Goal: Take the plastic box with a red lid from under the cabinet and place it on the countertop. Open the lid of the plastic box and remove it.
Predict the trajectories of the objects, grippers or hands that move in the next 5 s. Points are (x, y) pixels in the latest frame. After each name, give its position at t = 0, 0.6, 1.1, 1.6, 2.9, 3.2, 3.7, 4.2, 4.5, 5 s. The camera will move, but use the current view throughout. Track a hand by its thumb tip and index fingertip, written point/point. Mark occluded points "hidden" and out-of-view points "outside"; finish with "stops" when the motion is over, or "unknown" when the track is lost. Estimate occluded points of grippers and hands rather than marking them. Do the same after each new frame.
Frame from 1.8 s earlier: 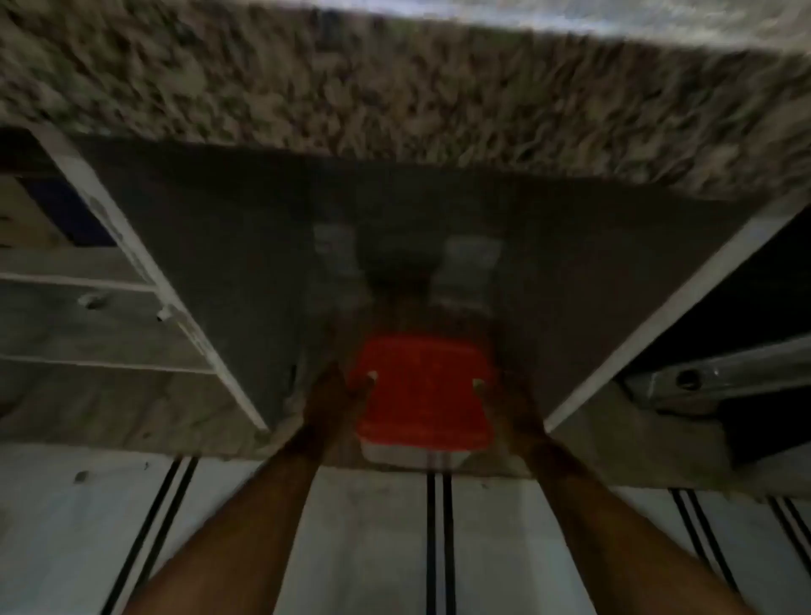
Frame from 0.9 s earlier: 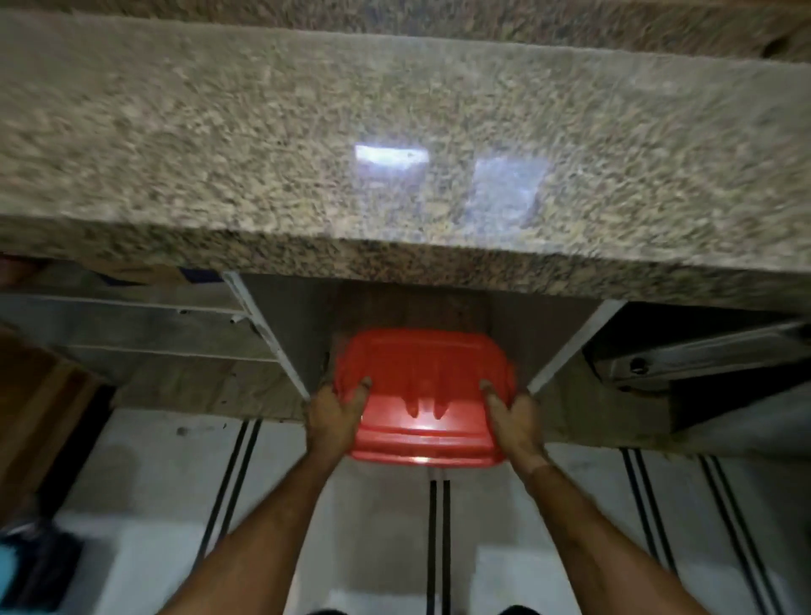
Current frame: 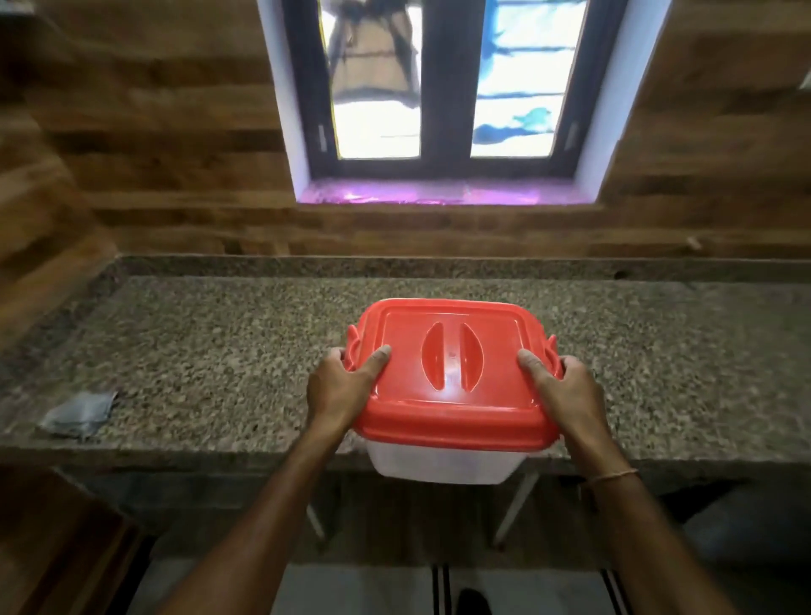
clear plastic box: (449, 451) (472, 341) (469, 335) (465, 339) (460, 301) stops
red plastic lid: (452, 369) (456, 313) (453, 315) (457, 316) (587, 277) (599, 336) (558, 369) (570, 365) stops
left hand: (386, 344)/(360, 354) (407, 265)/(399, 299) (393, 258)/(379, 275) (414, 263)/(400, 276) (532, 230)/(501, 228) (553, 282)/(522, 256) (550, 286)/(519, 258) (562, 276)/(525, 252) (474, 267)/(442, 246) (242, 233)/(204, 219)
right hand: (520, 349)/(539, 361) (518, 274)/(532, 284) (522, 263)/(525, 287) (547, 283)/(535, 296) (651, 253)/(666, 263) (660, 311)/(676, 315) (627, 347)/(639, 344) (609, 298)/(616, 295) (530, 234)/(528, 233) (318, 189)/(324, 201)

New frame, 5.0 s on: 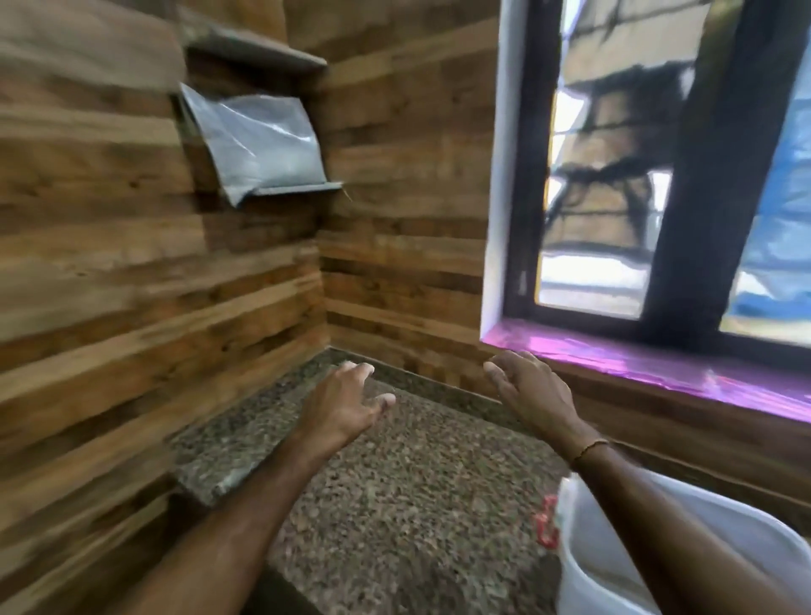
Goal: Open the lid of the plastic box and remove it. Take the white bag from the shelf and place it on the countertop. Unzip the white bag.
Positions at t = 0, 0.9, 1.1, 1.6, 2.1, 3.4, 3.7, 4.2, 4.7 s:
white zippered bag: (257, 142) (234, 136) (234, 139) (241, 147) (231, 133) (412, 475) (404, 479) (383, 459) (364, 463)
left hand: (395, 392)/(370, 366) (227, 110)/(204, 89) (210, 92)/(190, 74) (216, 89)/(205, 85) (204, 59)/(194, 54) (376, 459)/(357, 467) (349, 464)/(335, 468) (329, 418)/(331, 421) (351, 468)/(337, 477)
right hand: (486, 365)/(490, 375) (287, 126)/(295, 117) (270, 115)/(272, 97) (261, 106)/(256, 92) (288, 92)/(291, 98) (474, 444)/(480, 447) (430, 446)/(430, 440) (342, 458)/(348, 475) (355, 454)/(361, 464)

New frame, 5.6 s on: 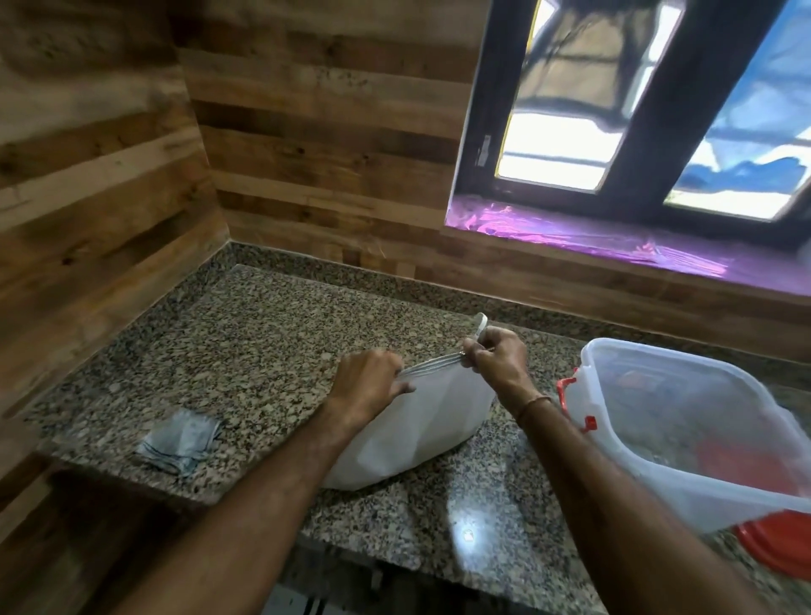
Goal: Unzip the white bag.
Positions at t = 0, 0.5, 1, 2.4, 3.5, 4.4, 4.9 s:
white zippered bag: (416, 421) (419, 416) (411, 418) (411, 436) (387, 442) (382, 455) (381, 443)
left hand: (419, 382)/(392, 379) (398, 393)/(373, 393) (320, 425)/(295, 423) (307, 437)/(330, 461) (327, 471)/(320, 441) (318, 441)/(316, 448) (316, 425)/(321, 439)
right hand: (465, 342)/(467, 352) (511, 322)/(512, 331) (491, 331)/(500, 343) (496, 373)/(480, 368) (420, 391)/(450, 395) (425, 410)/(434, 418) (451, 416)/(445, 414)

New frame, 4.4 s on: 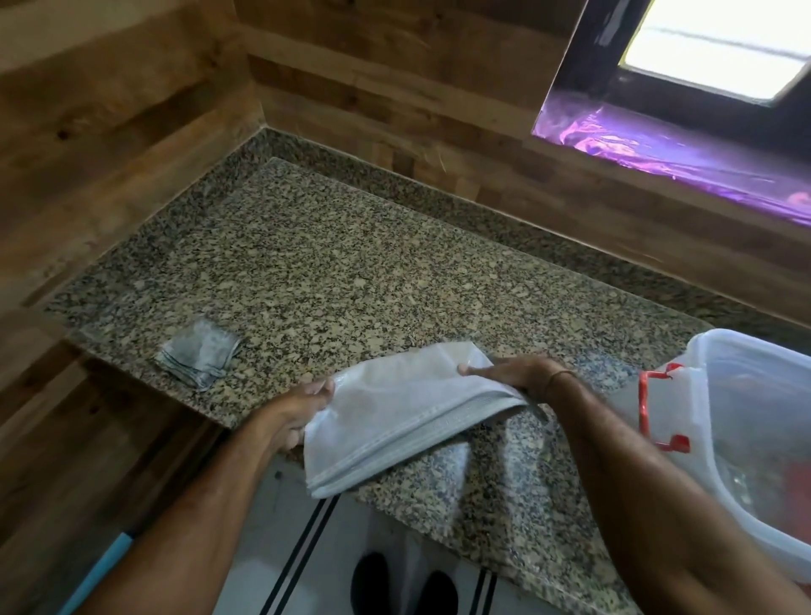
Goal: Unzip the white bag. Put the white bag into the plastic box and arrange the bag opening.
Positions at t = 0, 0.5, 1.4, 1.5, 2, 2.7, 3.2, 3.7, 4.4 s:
white zippered bag: (403, 408) (403, 399) outside outside outside outside outside outside outside
left hand: (335, 382)/(334, 385) (333, 368)/(338, 382) (796, 325)/(796, 340) (804, 356)/(806, 349) (783, 398)/(807, 386) (743, 341)/(707, 354) (748, 393)/(748, 387) (805, 400)/(769, 389) outside
right hand: (458, 372)/(468, 377) (488, 382)/(481, 380) outside outside outside outside outside outside outside

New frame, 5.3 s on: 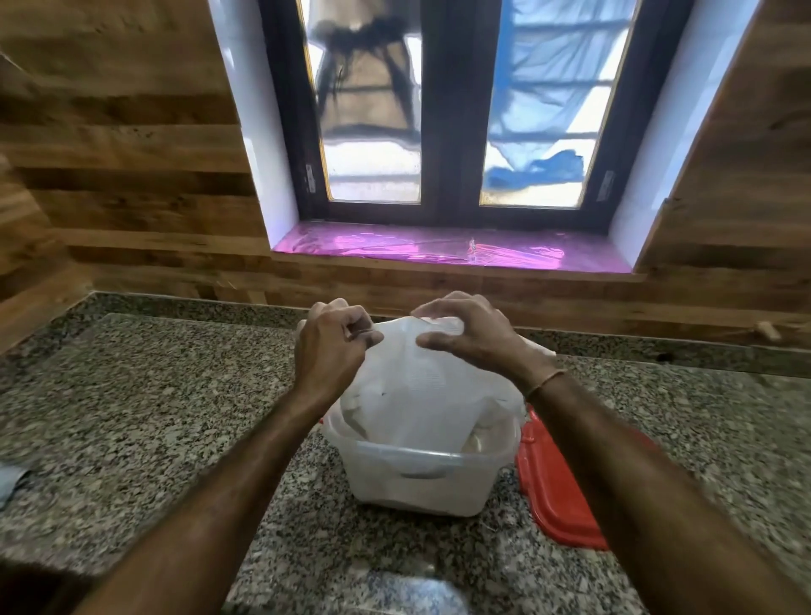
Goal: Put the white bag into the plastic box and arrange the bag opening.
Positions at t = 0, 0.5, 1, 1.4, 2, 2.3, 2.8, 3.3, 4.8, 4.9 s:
white zippered bag: (421, 387) (415, 391) (410, 395) (409, 394) (418, 387) (416, 389) (416, 389) (429, 391) (410, 372) (413, 374)
left hand: (380, 335)/(368, 341) (352, 361)/(347, 365) (353, 322)/(355, 326) (353, 321)/(355, 327) (351, 313)/(360, 326) (365, 326)/(376, 314) (357, 330)/(359, 334) (421, 339)/(417, 344) (392, 310)/(390, 313) (394, 311)/(392, 315)
right hand: (418, 337)/(417, 315) (399, 324)/(411, 330) (380, 337)/(396, 341) (377, 331)/(396, 335) (390, 317)/(411, 327) (386, 322)/(402, 327) (404, 330)/(409, 325) (440, 329)/(447, 327) (452, 362)/(465, 339) (459, 360)/(468, 346)

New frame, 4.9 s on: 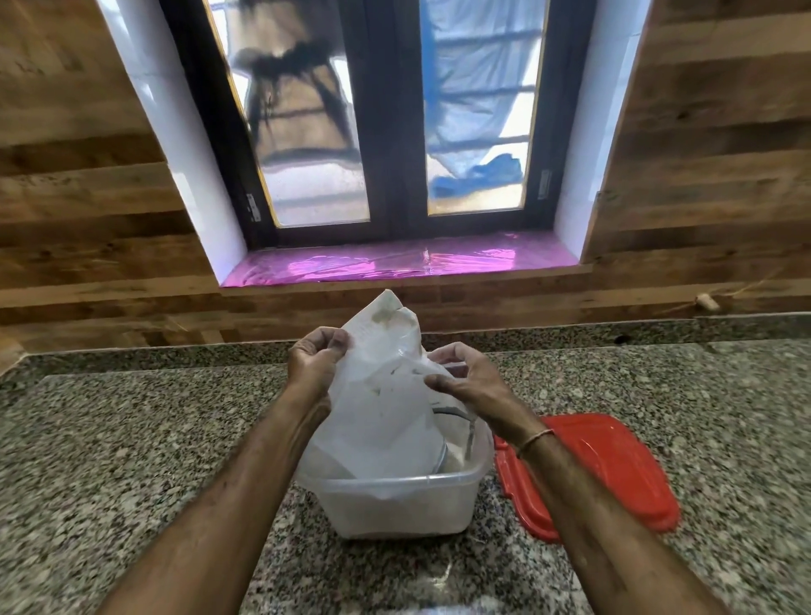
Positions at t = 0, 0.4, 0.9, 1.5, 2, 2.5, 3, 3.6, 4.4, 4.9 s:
white zippered bag: (378, 399) (379, 400) (382, 399) (384, 403) (384, 409) (392, 406) (398, 387) (392, 379) (391, 371) (382, 361)
left hand: (351, 337)/(348, 341) (343, 343)/(342, 346) (378, 295)/(376, 305) (373, 308)/(376, 308) (379, 322)/(376, 331) (393, 321)/(390, 330) (330, 367)/(318, 368) (328, 376)/(321, 360) (308, 368)/(303, 360) (303, 372)/(299, 364)
right hand: (422, 378)/(430, 361) (436, 367)/(449, 371) (442, 367)/(458, 376) (415, 337)/(419, 341) (408, 346)/(424, 358) (427, 350)/(434, 354) (470, 328)/(468, 330) (481, 324)/(478, 333) (465, 380)/(467, 371) (458, 370)/(457, 366)

